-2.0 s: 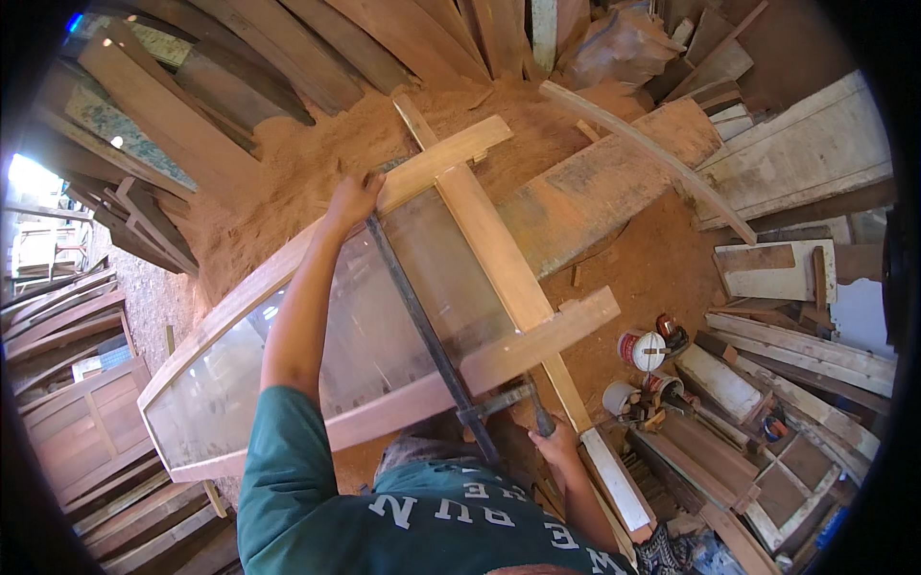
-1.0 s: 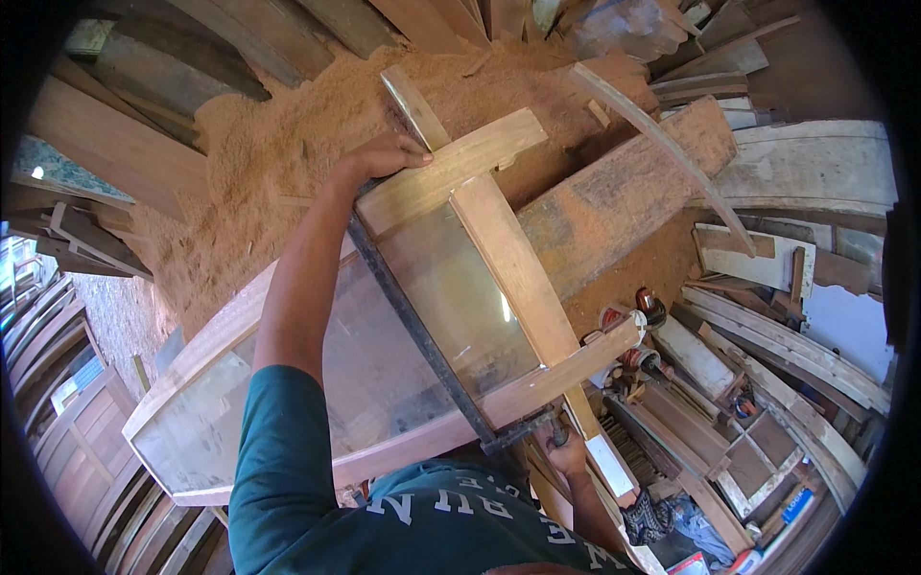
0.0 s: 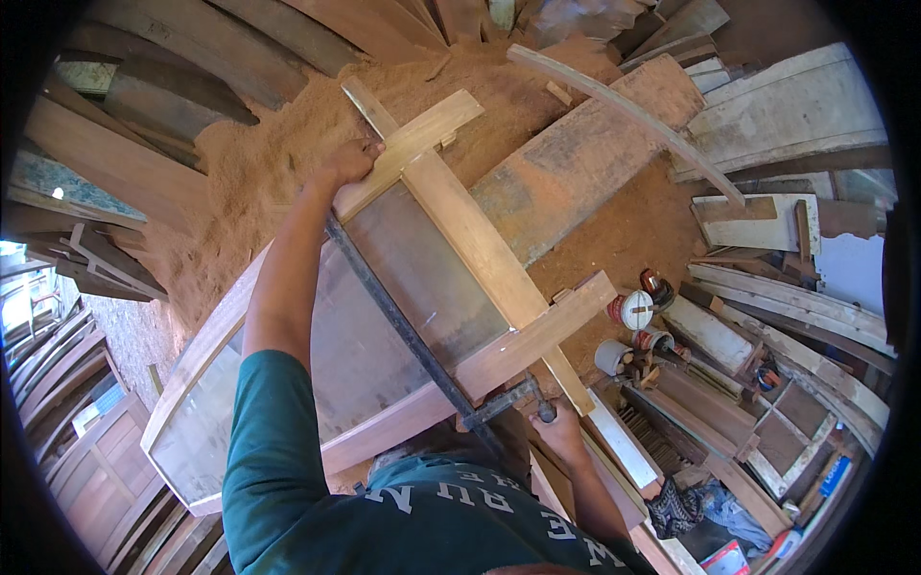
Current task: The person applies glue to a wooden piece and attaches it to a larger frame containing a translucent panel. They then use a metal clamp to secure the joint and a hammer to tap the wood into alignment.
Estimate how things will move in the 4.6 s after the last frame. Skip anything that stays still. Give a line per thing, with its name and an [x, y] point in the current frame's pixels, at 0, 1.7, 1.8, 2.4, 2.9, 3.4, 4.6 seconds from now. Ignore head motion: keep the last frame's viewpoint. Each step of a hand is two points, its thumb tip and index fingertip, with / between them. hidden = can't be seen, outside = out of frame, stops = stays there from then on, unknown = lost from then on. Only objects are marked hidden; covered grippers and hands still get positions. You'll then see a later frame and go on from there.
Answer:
wooden frame with translucent panel: [357, 331] [328, 369] [328, 369] [328, 369] [328, 369] [328, 369] [324, 377]
straight pale wooden batten: [564, 377] [564, 377] [564, 377] [564, 377] [564, 377] [564, 377] [589, 325]
left hand: [385, 145]/[379, 148] [551, 388]/[551, 387] [547, 388]/[548, 387] [543, 393]/[544, 393] [549, 388]/[548, 389] [548, 385]/[546, 384] [549, 400]/[545, 403]
right hand: [532, 418]/[541, 412] [614, 387]/[615, 378] [616, 381]/[617, 373] [645, 330]/[642, 328] [597, 362]/[594, 355] [580, 375]/[581, 365] [605, 355]/[602, 316]

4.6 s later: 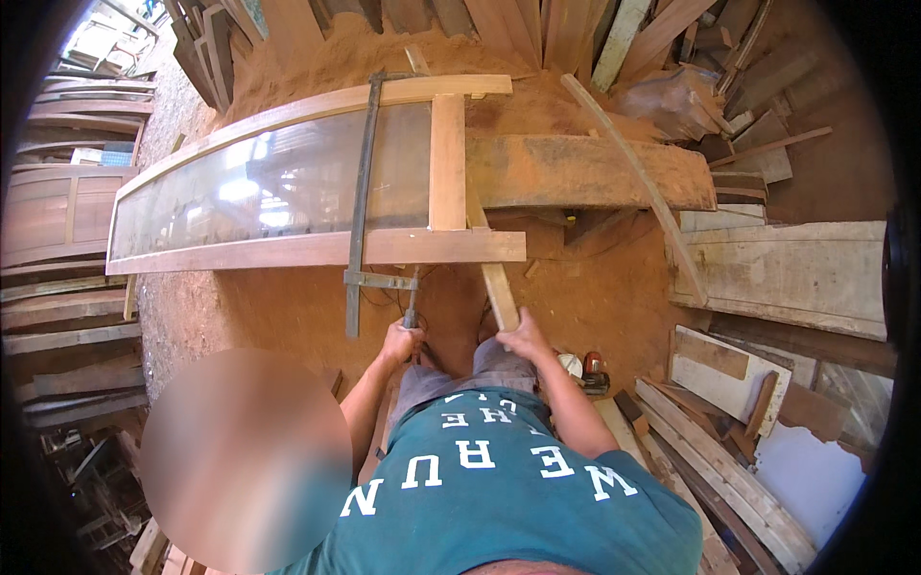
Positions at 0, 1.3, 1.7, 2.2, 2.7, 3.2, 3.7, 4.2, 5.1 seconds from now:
metal bar clamp: [358, 223] [382, 201] [379, 210] [377, 208] [373, 209] [375, 207] [365, 206] stops
straight pale wooden batten: [492, 273] [516, 266] stops
left hand: [425, 333]/[420, 332] [324, 389]/[325, 386] [319, 327]/[324, 323] [336, 315]/[343, 314] [297, 293]/[300, 290] [291, 307]/[292, 308] [290, 306]/[292, 304] [329, 367]/[326, 363] unknown
right hand: [496, 336]/[518, 311] [484, 354]/[492, 348] [407, 323]/[420, 317] [406, 317]/[435, 313] [407, 326]/[414, 324] [410, 327]/[422, 319] [441, 328]/[439, 337] [487, 366]/[486, 368] unknown

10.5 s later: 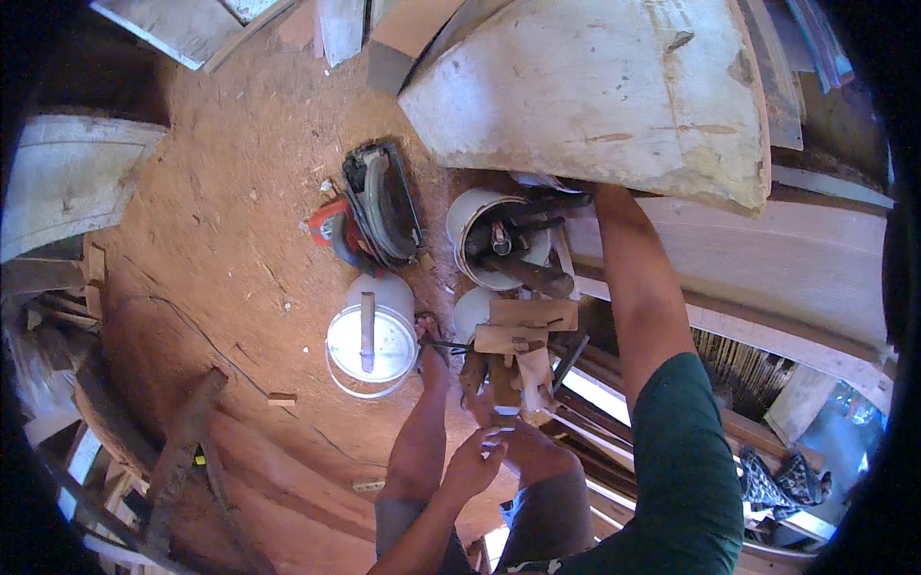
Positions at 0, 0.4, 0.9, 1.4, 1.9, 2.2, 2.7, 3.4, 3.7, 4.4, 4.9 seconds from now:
square wooden block: hidden hidden [501, 388] [418, 350] [420, 340] [444, 343] [449, 341] [447, 343] [453, 345] [456, 357] [544, 364]
left hand: [505, 447]/[498, 432] [492, 434]/[499, 435] [459, 394]/[461, 367] [429, 368]/[402, 348] [439, 362]/[414, 349] [461, 365]/[428, 356] [472, 365]/[439, 356] [473, 367]/[440, 357] [475, 368]/[441, 359] [454, 366]/[430, 346] [499, 354]/[468, 324]
right hand: [567, 145]/[571, 118] [606, 170]/[625, 136] [596, 323]/[602, 288] [587, 139]/[589, 133] [565, 151]/[567, 146] [566, 153]/[568, 148] [567, 153]/[568, 148] [568, 151]/[569, 146] [566, 148]/[567, 142] [597, 142]/[595, 136] [605, 150]/[602, 145]

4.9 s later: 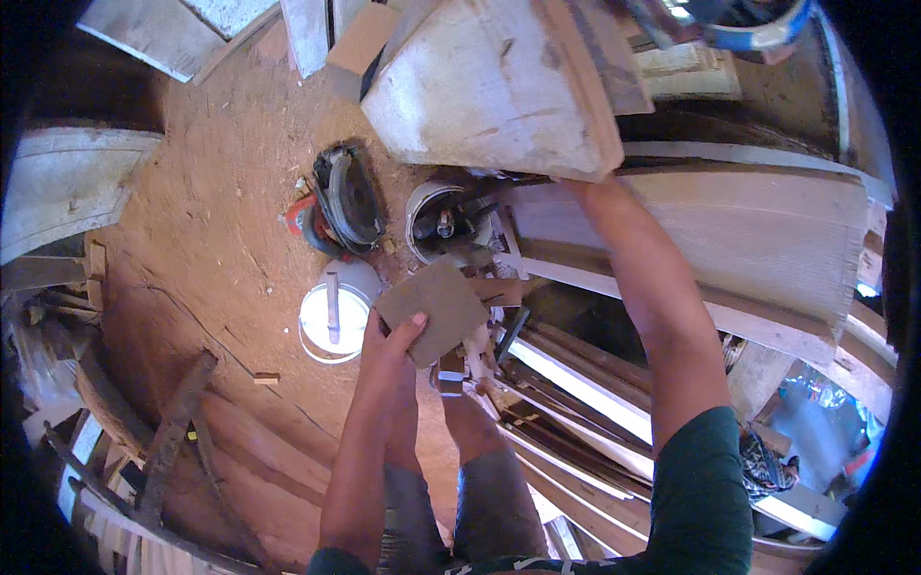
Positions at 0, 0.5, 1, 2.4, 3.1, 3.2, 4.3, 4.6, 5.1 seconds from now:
square wooden block: [432, 309] [451, 275] [510, 196] [526, 156] [524, 148] [524, 148] [524, 148] [524, 148] hidden
bunch of long nails: hidden hidden [643, 270] [554, 383] [458, 432] [453, 434] [378, 470] [388, 477] [397, 487]
heavy hammer with wooden handle: [464, 251] [464, 251] [464, 251] [464, 251] [464, 251] [464, 251] [473, 245] [469, 250] [485, 251]
left hand: [421, 312]/[406, 292] [464, 282]/[437, 261] [557, 213]/[515, 189] [508, 141]/[500, 147] [434, 378]/[446, 372] [426, 378]/[440, 371] [389, 463]/[396, 454] [401, 472]/[409, 462] [415, 478]/[425, 469]
right hand: [545, 142]/[544, 138] [556, 161]/[555, 157] [617, 272]/[603, 273] [532, 381]/[517, 372] [476, 427]/[472, 395] [474, 428]/[470, 397] [475, 229]/[489, 216] [487, 234]/[498, 217] [489, 252]/[491, 241]

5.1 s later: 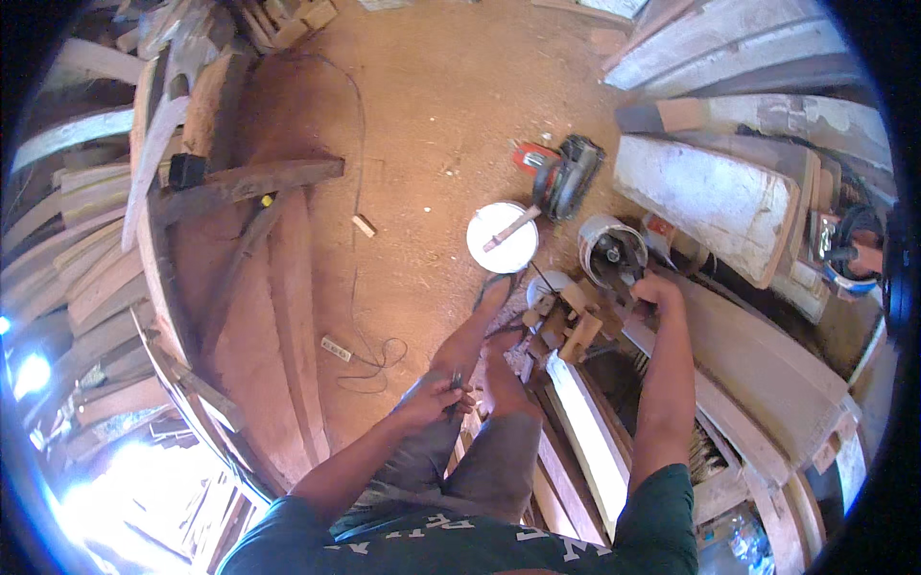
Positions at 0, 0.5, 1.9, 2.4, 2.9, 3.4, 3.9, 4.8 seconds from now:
bunch of long nails: [456, 384] [428, 401] [152, 288] [153, 308] stops
single long nail: hidden hidden hidden hidden [173, 422] [195, 458] [202, 445] [215, 421]
heavy hammer with wooden handle: [625, 287] [635, 286] [208, 377] [154, 294] stops
slim hammer with dark handle: [638, 273] [643, 266] [257, 358] [165, 266] [183, 232] [239, 365] [336, 485] [345, 515]
left hand: [462, 391]/[471, 390] [443, 407]/[455, 403] [175, 276]/[179, 279] [178, 299]/[183, 298] [169, 424]/[172, 411] [190, 455]/[183, 440] [214, 426]/[219, 423] [210, 419]/[213, 419]
right hand: [632, 289]/[632, 285] [632, 271]/[628, 283] [285, 425]/[289, 408] [179, 294]/[181, 284] [196, 259]/[202, 249] [259, 391]/[265, 383] [343, 500]/[348, 499] [338, 517]/[346, 518]

